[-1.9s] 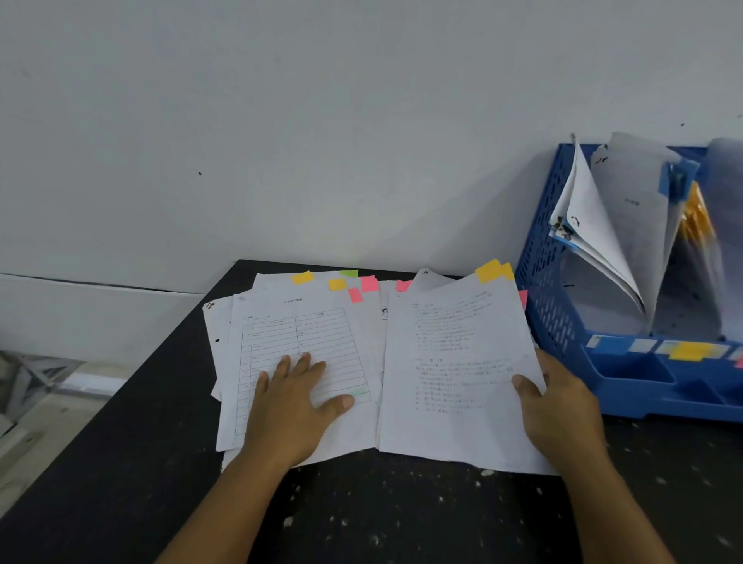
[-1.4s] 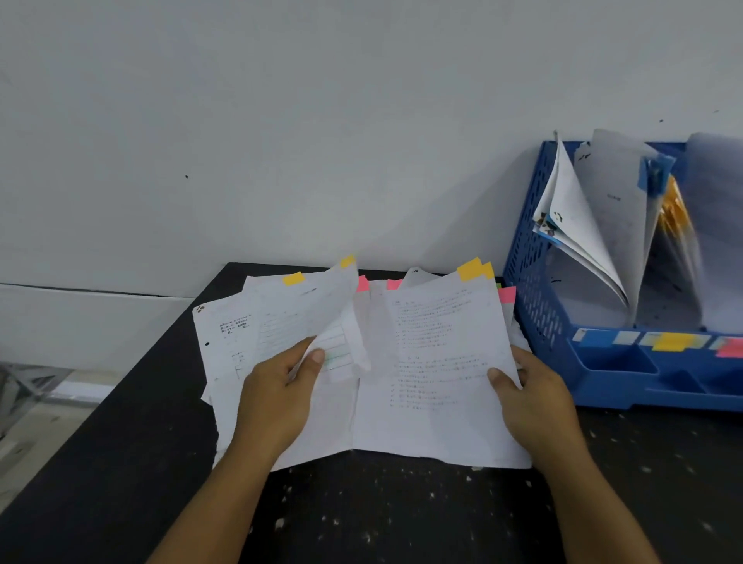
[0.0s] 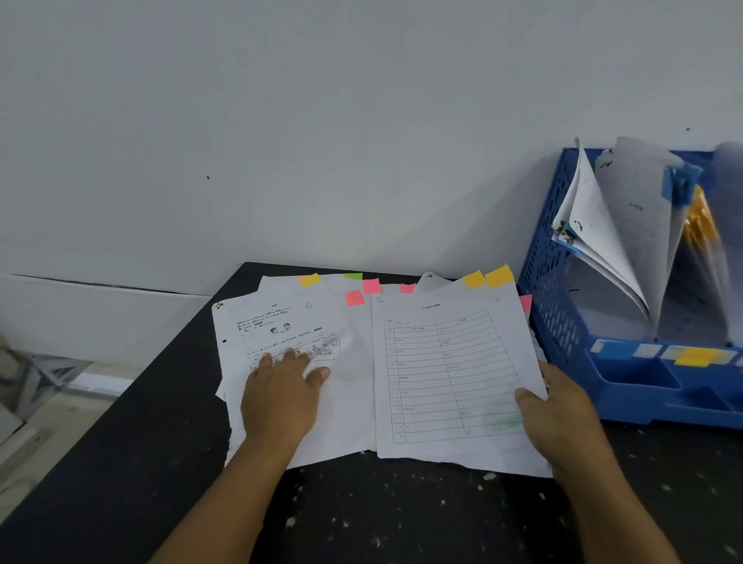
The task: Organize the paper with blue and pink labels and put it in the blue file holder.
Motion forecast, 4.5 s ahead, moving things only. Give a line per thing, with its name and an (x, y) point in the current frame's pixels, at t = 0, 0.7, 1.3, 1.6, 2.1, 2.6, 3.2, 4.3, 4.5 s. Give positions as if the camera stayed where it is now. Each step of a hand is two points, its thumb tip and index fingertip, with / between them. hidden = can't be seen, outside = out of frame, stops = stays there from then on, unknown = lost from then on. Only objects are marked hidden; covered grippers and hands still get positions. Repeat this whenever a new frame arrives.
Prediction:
papers with yellow tabs: (455, 377) (424, 375) (421, 360) (400, 343) (395, 304) (432, 286) (431, 315) outside outside
left hand: (323, 361)/(302, 345) (440, 397)/(437, 385) (363, 345)/(315, 321) (349, 328)/(347, 303) (335, 277)/(322, 240) (351, 241)/(355, 207) (373, 259)/(374, 230) (738, 288)/outside outside
right hand: (522, 393)/(520, 365) (504, 359)/(497, 361) (487, 374)/(488, 350) (470, 385)/(469, 349) (481, 318)/(482, 291) (530, 275)/(531, 243) (502, 328)/(493, 318) outside outside

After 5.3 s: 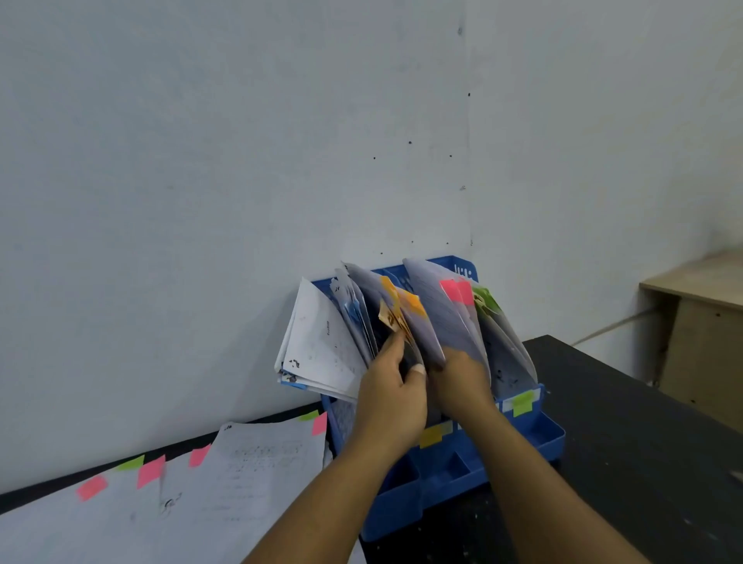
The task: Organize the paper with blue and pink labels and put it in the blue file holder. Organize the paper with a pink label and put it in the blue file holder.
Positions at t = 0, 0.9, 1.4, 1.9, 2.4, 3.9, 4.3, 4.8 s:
papers with yellow tabs: (412, 331) (413, 329) (395, 345) stops
papers with pink tabs: (192, 512) (192, 512) (192, 512) (192, 512) (192, 512) outside outside outside
left hand: (420, 362)/(412, 317) (417, 358)/(395, 309) (394, 388)/(388, 339) outside outside outside outside outside
right hand: (429, 368)/(429, 380) (439, 351)/(436, 377) (432, 382)/(438, 348) (202, 558)/(197, 516) outside/(207, 551) outside outside/(146, 549) outside

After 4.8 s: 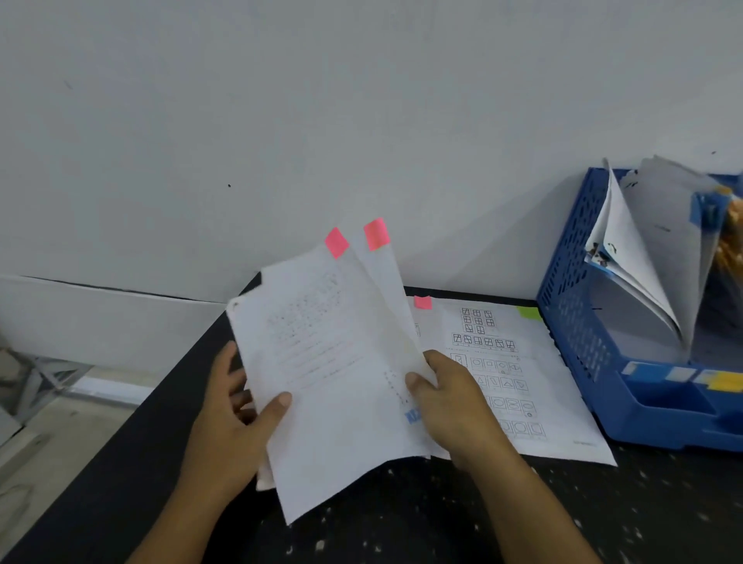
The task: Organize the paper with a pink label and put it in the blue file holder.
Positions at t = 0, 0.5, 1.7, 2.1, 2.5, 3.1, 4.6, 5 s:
papers with pink tabs: (331, 378) (277, 418) (300, 438) (297, 441) (307, 437) (320, 430) (327, 421) (280, 439)
left hand: (287, 397)/(240, 338) (235, 406)/(234, 374) (249, 421)/(246, 383) (244, 424)/(245, 384) (261, 402)/(257, 380) (302, 428)/(267, 377) (258, 377)/(276, 391) (225, 429)/(223, 373)
right hand: (413, 370)/(405, 359) (371, 390)/(373, 362) (444, 402)/(452, 380) (424, 407)/(440, 377) (426, 389)/(422, 383) (321, 448)/(319, 432) (414, 392)/(409, 379) (390, 383)/(432, 361)

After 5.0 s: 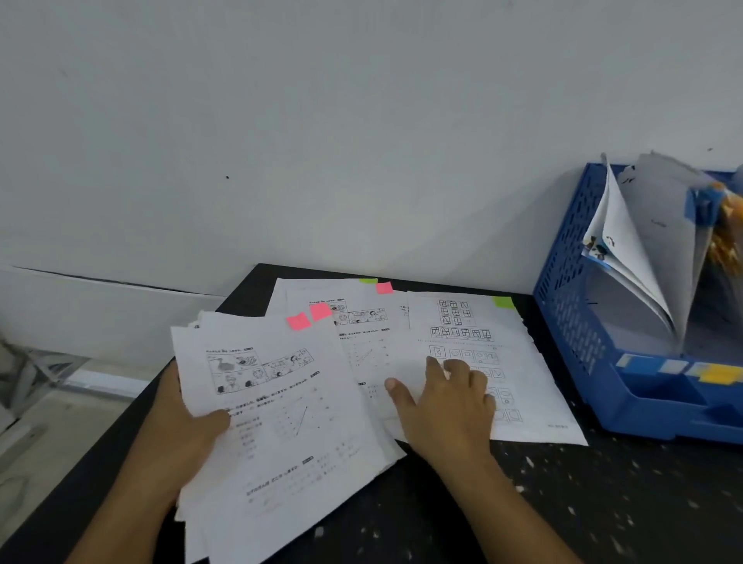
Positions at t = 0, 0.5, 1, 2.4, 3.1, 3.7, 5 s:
papers with pink tabs: (279, 430) (288, 433) (310, 430) (363, 296) (391, 308) (406, 297) outside
left hand: (226, 419)/(224, 363) (229, 418)/(210, 351) (257, 404)/(230, 347) (290, 287)/(278, 249) (331, 275)/(318, 235) (353, 294)/(361, 274) (682, 356)/(661, 303)
right hand: (389, 375)/(431, 353) (431, 345)/(427, 341) (488, 313)/(486, 296) (446, 285)/(437, 266) (460, 289)/(461, 262) (473, 317)/(462, 298) outside

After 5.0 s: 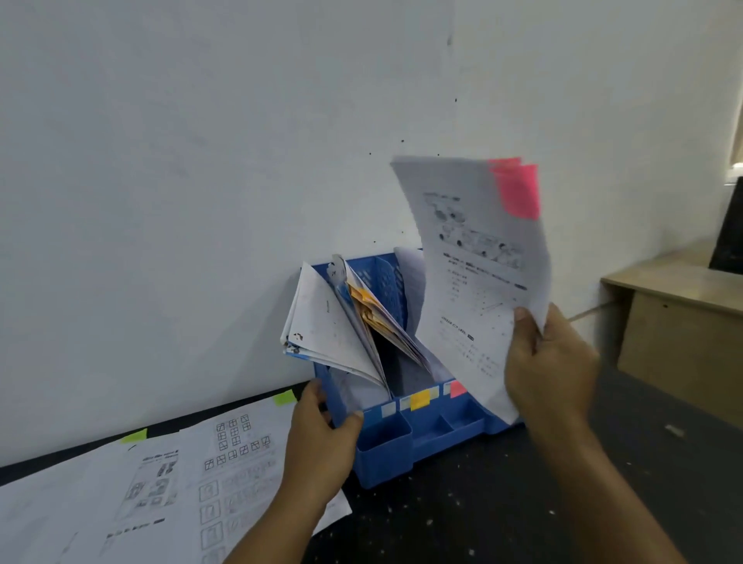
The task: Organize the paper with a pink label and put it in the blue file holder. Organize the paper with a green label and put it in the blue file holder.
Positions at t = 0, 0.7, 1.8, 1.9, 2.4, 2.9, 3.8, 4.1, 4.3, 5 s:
papers with pink tabs: (482, 279) (423, 304) (432, 309) (424, 308) stops
papers with green tabs: (221, 488) (221, 488) (221, 488) (221, 488) (221, 488) (146, 523) outside outside outside (195, 519)
left hand: (361, 409)/(334, 375) (376, 394)/(353, 338) (362, 412)/(346, 374) (346, 428)/(333, 394) (200, 558)/(190, 523) outside/(165, 543) outside outside outside/(108, 563) outside/(58, 559)
right hand: (524, 310)/(520, 317) (443, 327)/(448, 332) (447, 345)/(462, 324) (427, 351)/(435, 333) (222, 550)/(245, 489) (253, 504)/(264, 521) outside (219, 533)/(281, 482) (227, 522)/(263, 488) (289, 487)/(295, 471)

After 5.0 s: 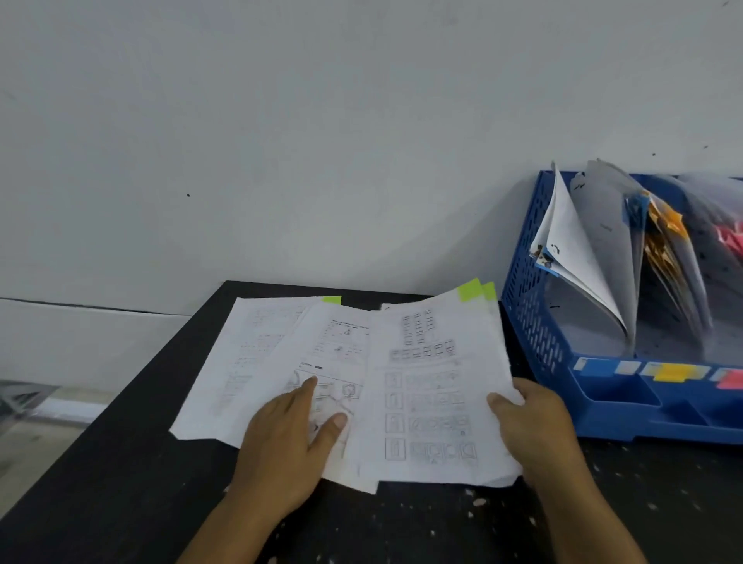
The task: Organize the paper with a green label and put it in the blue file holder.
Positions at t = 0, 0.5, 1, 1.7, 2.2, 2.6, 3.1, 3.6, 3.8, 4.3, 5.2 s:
papers with green tabs: (435, 390) (445, 397) (423, 405) (420, 398) (420, 396) (388, 400) (390, 388) (389, 367) (393, 352) (379, 332) (388, 306)
left hand: (341, 410)/(312, 366) (331, 410)/(308, 381) (408, 401)/(406, 408) (316, 385)/(294, 354) (291, 370)/(295, 384) (443, 441)/(419, 408) (336, 374)/(274, 341) (338, 355)/(335, 327) (333, 343)/(333, 316) (325, 302)/(308, 272) (328, 296)/(322, 269)
right hand: (493, 396)/(496, 384) (508, 397)/(510, 385) (460, 397)/(446, 401) (483, 409)/(482, 390) (480, 410)/(480, 392) (471, 403)/(460, 406) (454, 400)/(457, 381) (450, 404)/(452, 366) (459, 377)/(457, 348) (476, 311)/(476, 295) (459, 299)/(465, 281)

